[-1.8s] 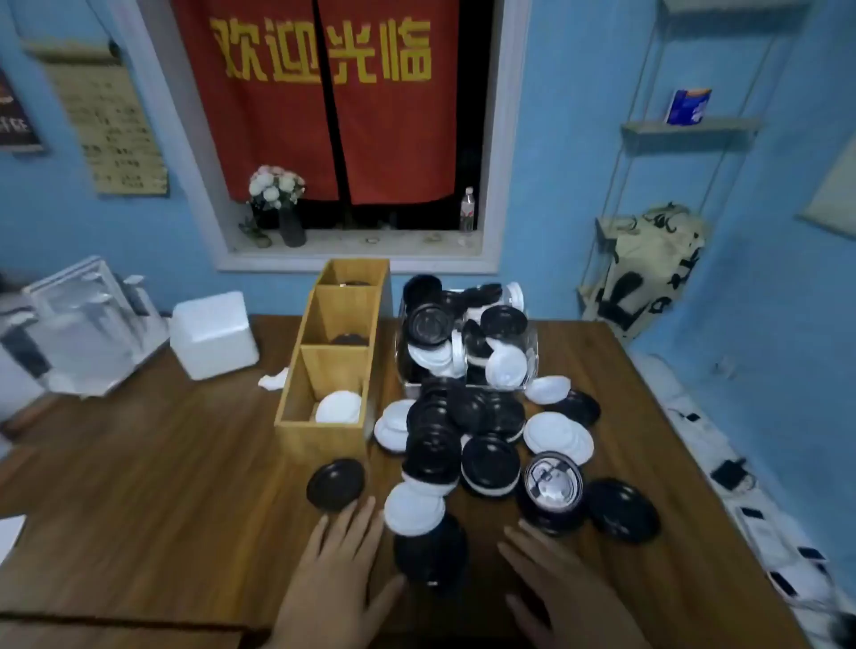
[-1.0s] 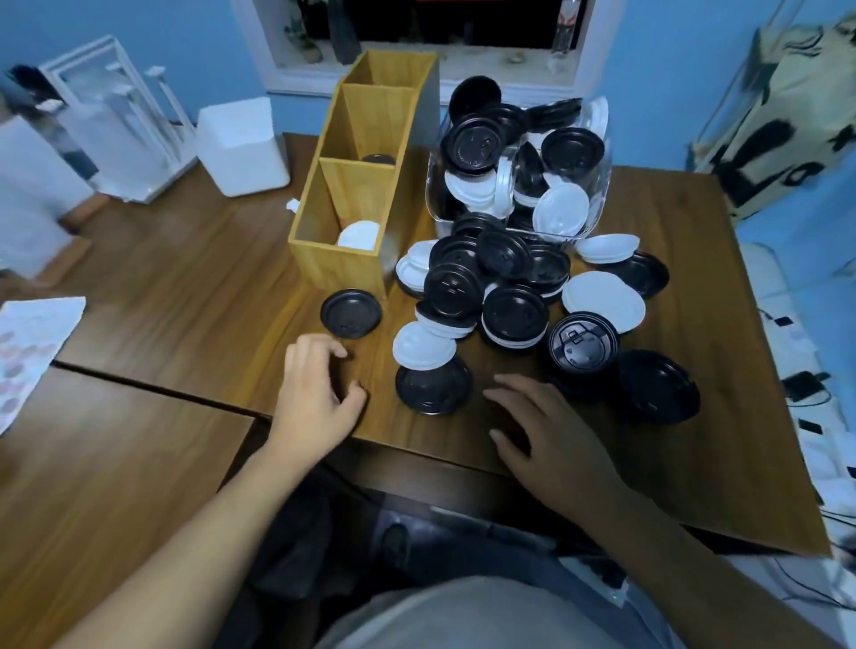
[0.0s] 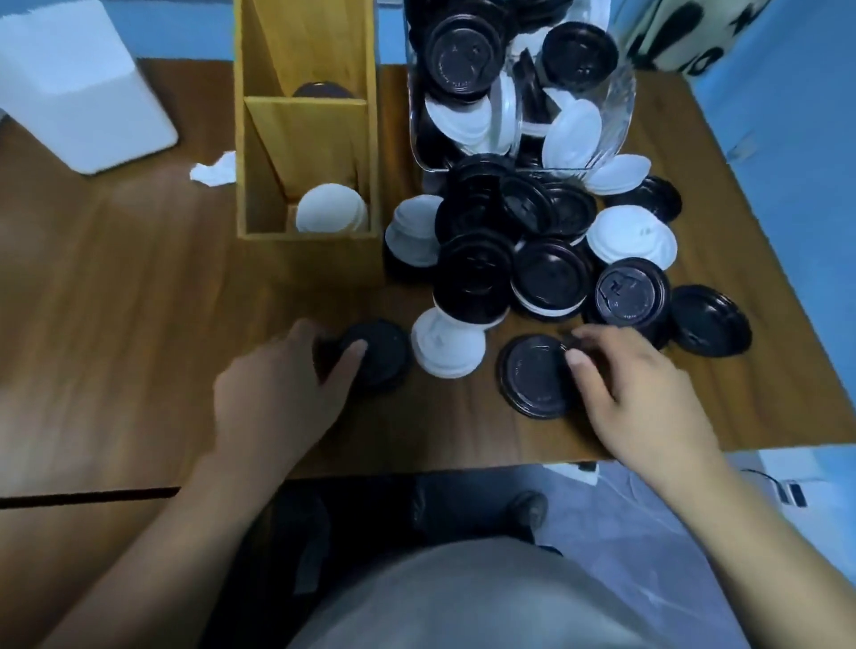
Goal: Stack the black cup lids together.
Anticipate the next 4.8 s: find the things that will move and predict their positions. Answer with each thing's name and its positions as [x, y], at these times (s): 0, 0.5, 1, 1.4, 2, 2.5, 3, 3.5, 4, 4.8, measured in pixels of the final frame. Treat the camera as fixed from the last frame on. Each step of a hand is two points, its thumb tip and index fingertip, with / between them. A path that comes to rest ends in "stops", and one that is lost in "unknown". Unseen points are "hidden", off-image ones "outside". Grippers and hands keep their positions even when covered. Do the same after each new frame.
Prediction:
small black cup lid: [373, 356] [370, 361] [350, 367] [346, 367] [341, 362] [315, 357] [328, 365] hidden hidden hidden
large black cup lid: [539, 376] [521, 388] [494, 394] [464, 400] [397, 415] stops
white cup lid: [448, 343] [448, 343] [430, 358] [406, 376] [321, 394] stops
black cup lid: [475, 272] [475, 272] [475, 272] [475, 272] [440, 280] [386, 317] [400, 322] [354, 357] stops
left hand: [357, 343]/[318, 352] [386, 394]/[361, 323] [361, 405]/[346, 326] [355, 407]/[340, 327] [350, 404]/[334, 322] [323, 396]/[310, 321] [332, 406]/[327, 323] [356, 405]/[330, 309] [347, 406]/[338, 310] [354, 408]/[340, 317]
right hand: [572, 355]/[574, 337] [578, 417]/[539, 340] [446, 420]/[429, 372] [426, 405]/[410, 364] [447, 266]/[441, 266] [364, 328]/[378, 283] [381, 358]/[391, 321] [351, 392]/[340, 339] [345, 390]/[325, 354] [345, 390]/[333, 355]

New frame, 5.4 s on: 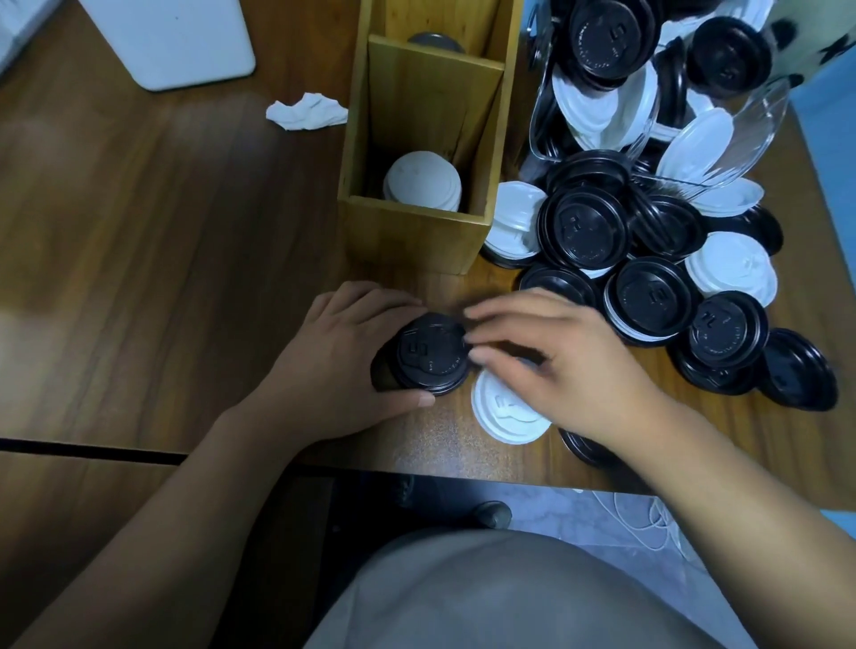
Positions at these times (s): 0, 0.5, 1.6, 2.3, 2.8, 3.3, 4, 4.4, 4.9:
white cup lid: [554, 317] [553, 302] [552, 336] [507, 395] [511, 403] [513, 404] [500, 420] stops
black cup lid: [555, 288] [567, 286] [526, 344] [558, 326] [558, 326] [558, 326] [539, 343] [505, 334] [433, 349]
right hand: [477, 349]/[472, 335] [573, 305]/[572, 316] [567, 373]/[507, 307] [471, 419]/[515, 372] [513, 453]/[498, 355] [517, 447]/[493, 356] [540, 383]/[541, 331] [501, 374]/[505, 310] [425, 384]/[417, 319]

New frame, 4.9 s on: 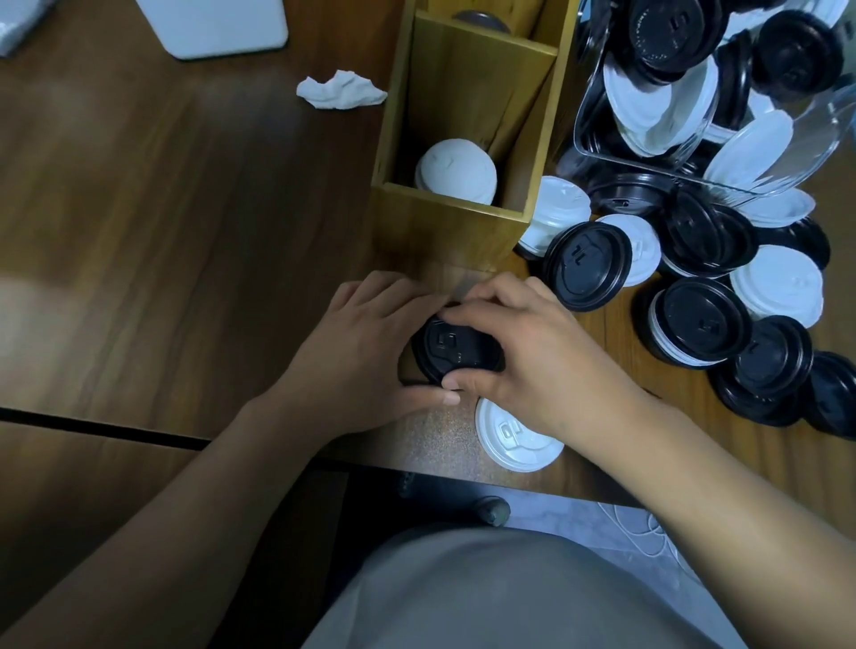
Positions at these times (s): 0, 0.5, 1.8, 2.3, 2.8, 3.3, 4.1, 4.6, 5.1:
black cup lid: [457, 348] [471, 338] [494, 336] [493, 335] [493, 336] hidden hidden hidden hidden
black cup lid: [587, 265] [600, 268] [612, 326] [616, 323] [630, 297] [504, 336] [509, 332] [517, 329] hidden
black cup lid: hidden hidden hidden hidden [586, 347] [586, 347] [597, 319] [616, 304] [511, 326]
left hand: [458, 399]/[443, 303] [467, 386]/[456, 296] [490, 380]/[473, 290] [488, 380]/[475, 289] [487, 380]/[477, 289] [491, 381]/[479, 277] [498, 377]/[479, 291] stops
right hand: [447, 383]/[442, 315] [565, 314]/[608, 211] [602, 377]/[609, 299] [583, 360]/[587, 278] [588, 343]/[605, 253] [484, 378]/[478, 300] [587, 359]/[595, 284] [588, 335]/[618, 254] [488, 370]/[511, 283]

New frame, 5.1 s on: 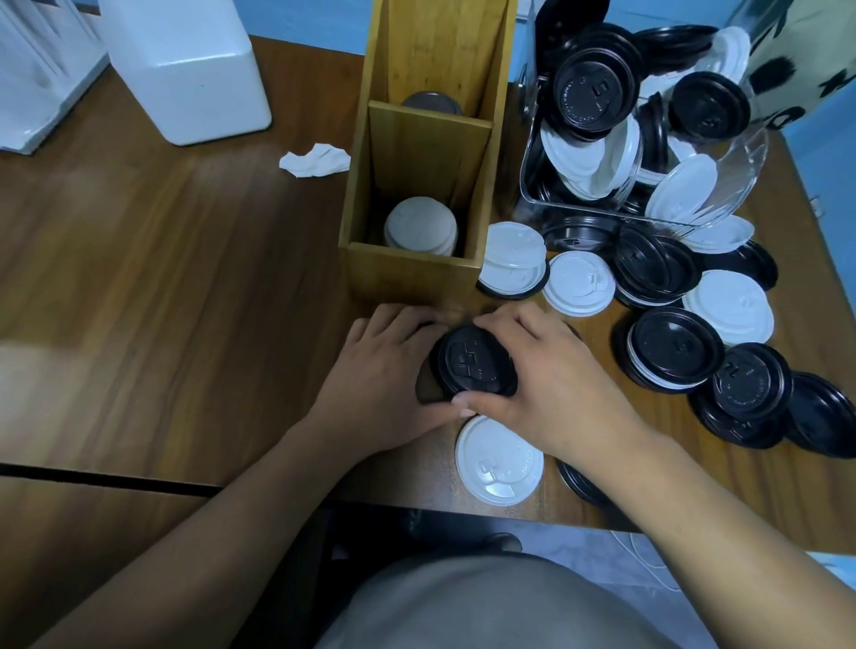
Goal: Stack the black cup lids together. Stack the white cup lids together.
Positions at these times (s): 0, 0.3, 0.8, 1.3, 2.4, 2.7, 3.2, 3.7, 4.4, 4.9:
black cup lid: [543, 360] [546, 357] [551, 351] [552, 346] [476, 360] [471, 360] [487, 357] [510, 346] stops
black cup lid: [675, 345] [675, 345] [675, 345] [675, 345] [675, 345] [675, 345] [676, 343] [727, 332] [699, 488] [706, 476]
left hand: [471, 404]/[449, 330] [472, 413]/[451, 325] [480, 408]/[459, 313] [480, 413]/[467, 309] [478, 410]/[460, 302] [482, 406]/[458, 305] [492, 403]/[468, 315] [517, 390]/[482, 306] [520, 389]/[493, 308] [519, 399]/[493, 306]
right hand: [455, 403]/[474, 321] [453, 384]/[481, 330] [546, 377]/[546, 316] [545, 390]/[561, 310] [464, 393]/[466, 291] [455, 388]/[465, 283] [646, 367]/[660, 346] [689, 353]/[702, 357] [754, 497]/[760, 508] [679, 504]/[706, 459]

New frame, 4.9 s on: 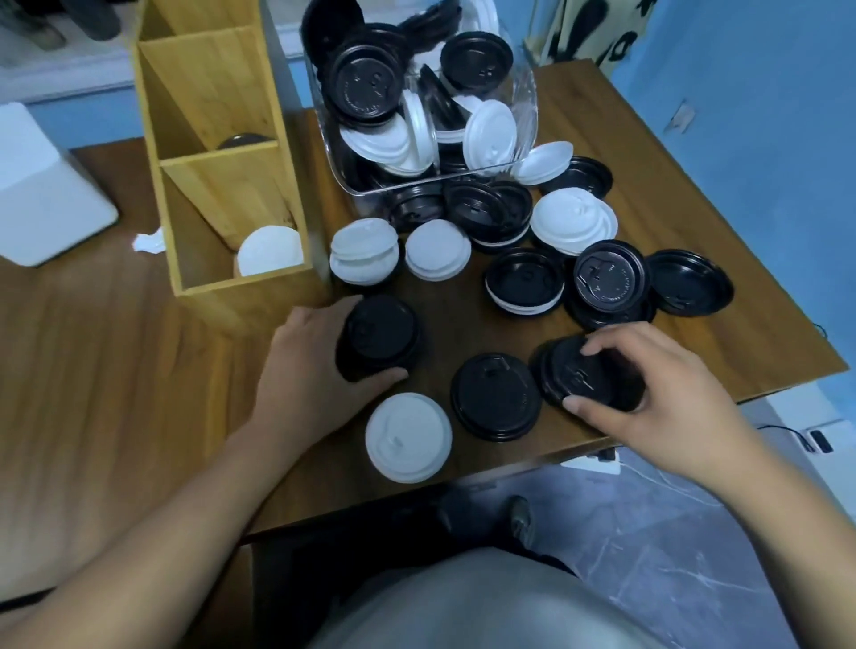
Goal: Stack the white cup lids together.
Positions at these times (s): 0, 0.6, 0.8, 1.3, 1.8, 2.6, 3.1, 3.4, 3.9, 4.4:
white cup lid: [408, 436] [408, 436] [408, 436] [408, 436] [408, 436] [408, 436] [408, 436] [408, 436] [407, 418] [405, 416]
black cup lid: [583, 373] [388, 326] [386, 321] [384, 322] [396, 327] [396, 325] [392, 320] stops
white cup lid: [524, 309] [524, 309] [524, 309] [524, 309] [500, 295] [548, 331] [578, 364] [579, 361] [562, 329] [485, 342]
left hand: [404, 372]/[357, 298] [402, 367]/[366, 282] [398, 365]/[366, 284] [395, 364]/[371, 298] [414, 367]/[372, 301] [413, 365]/[369, 298] [411, 369]/[360, 289] [386, 411]/[358, 357] [411, 468]/[398, 377] [410, 468]/[400, 380]
right hand: [568, 408]/[581, 358] [363, 360]/[379, 285] [356, 357]/[378, 287] [360, 346]/[382, 296] [494, 299]/[510, 299] [581, 308]/[553, 310] [587, 361]/[610, 341] [556, 393]/[567, 336] [538, 360]/[558, 301] [471, 356]/[487, 296]

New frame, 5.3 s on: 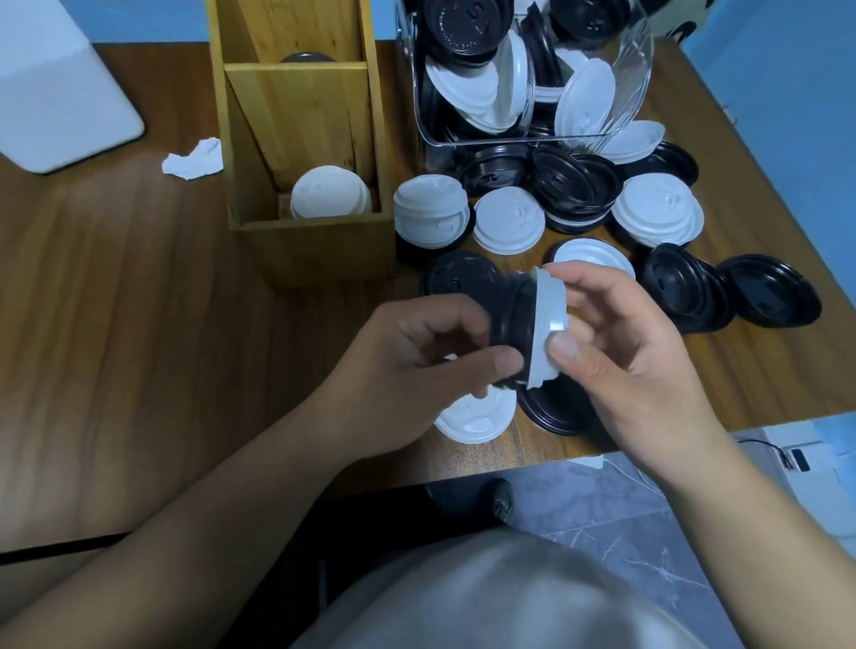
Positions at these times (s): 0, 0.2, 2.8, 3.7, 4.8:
black cup lid: [514, 329] [386, 314] [462, 285] [459, 280] [472, 280]
white cup lid: [546, 327] [531, 338] [472, 393] stops
nested black and white cup lids: [591, 260] [591, 260] [591, 260] [591, 260] [658, 348]
left hand: [516, 356]/[491, 366] [351, 319]/[350, 338] [457, 359]/[401, 265] [460, 337]/[431, 258] [451, 333]/[428, 245]
right hand: [545, 339]/[546, 277] [519, 360]/[540, 295] [445, 341]/[467, 238] [450, 316]/[438, 257] [713, 333]/[704, 341]

